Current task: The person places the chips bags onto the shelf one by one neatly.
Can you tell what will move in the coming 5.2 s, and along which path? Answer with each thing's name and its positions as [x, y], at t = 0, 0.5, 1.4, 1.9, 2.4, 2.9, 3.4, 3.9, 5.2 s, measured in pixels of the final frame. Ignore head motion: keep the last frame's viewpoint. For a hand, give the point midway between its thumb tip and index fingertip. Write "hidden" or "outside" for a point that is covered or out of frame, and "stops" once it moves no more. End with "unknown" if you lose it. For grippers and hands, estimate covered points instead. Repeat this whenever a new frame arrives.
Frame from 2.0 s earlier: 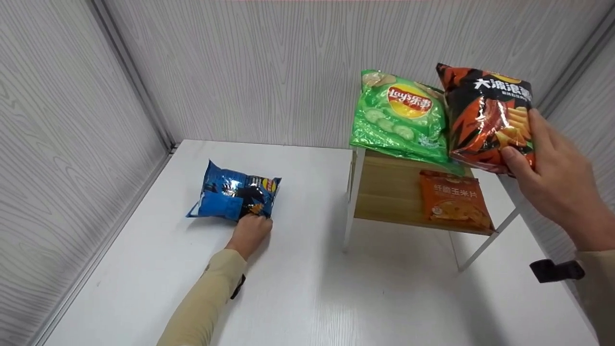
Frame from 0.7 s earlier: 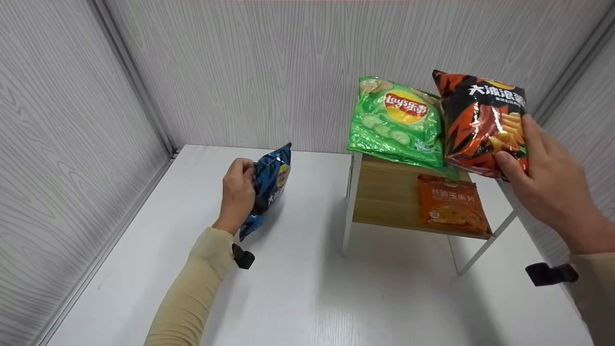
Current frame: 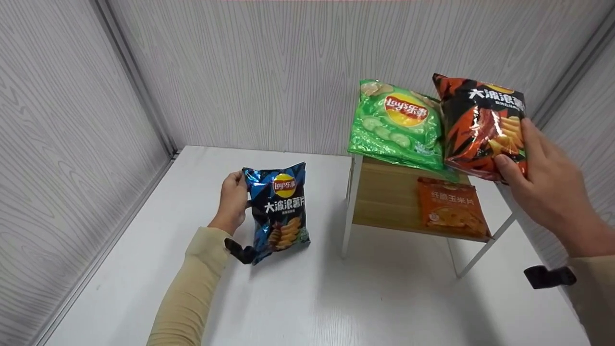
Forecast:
blue and black chips bag: [279, 210] [278, 214] [279, 210] [277, 210] [277, 211] [274, 208] [271, 204] [273, 195] [270, 189]
left hand: [243, 170] [233, 173] [287, 189] [300, 218] [293, 216] [286, 212] [273, 207] [268, 200] [251, 193]

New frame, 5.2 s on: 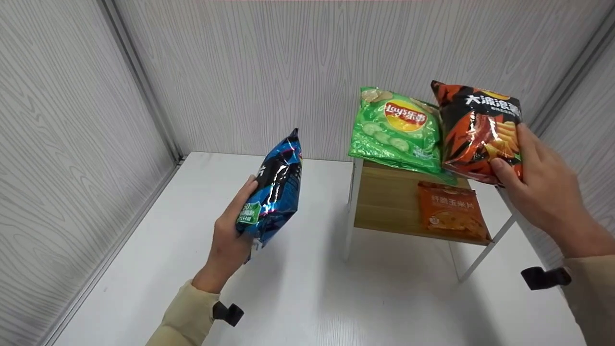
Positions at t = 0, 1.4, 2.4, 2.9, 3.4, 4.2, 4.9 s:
blue and black chips bag: [273, 192] [331, 234] [411, 241] [406, 212] [401, 198] [391, 195] [394, 197]
left hand: [255, 195] [300, 240] [385, 254] [395, 219] [405, 195] [397, 187] [408, 204]

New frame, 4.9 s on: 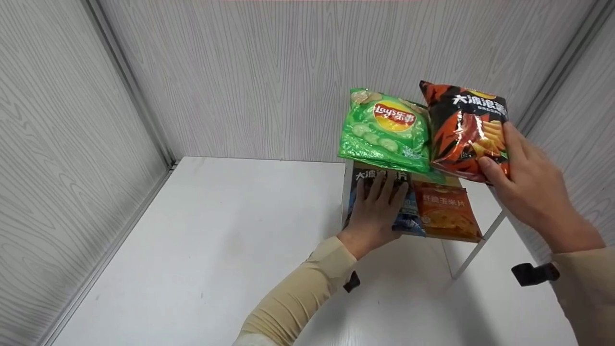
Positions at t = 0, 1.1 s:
left hand: [400, 204] [368, 219]

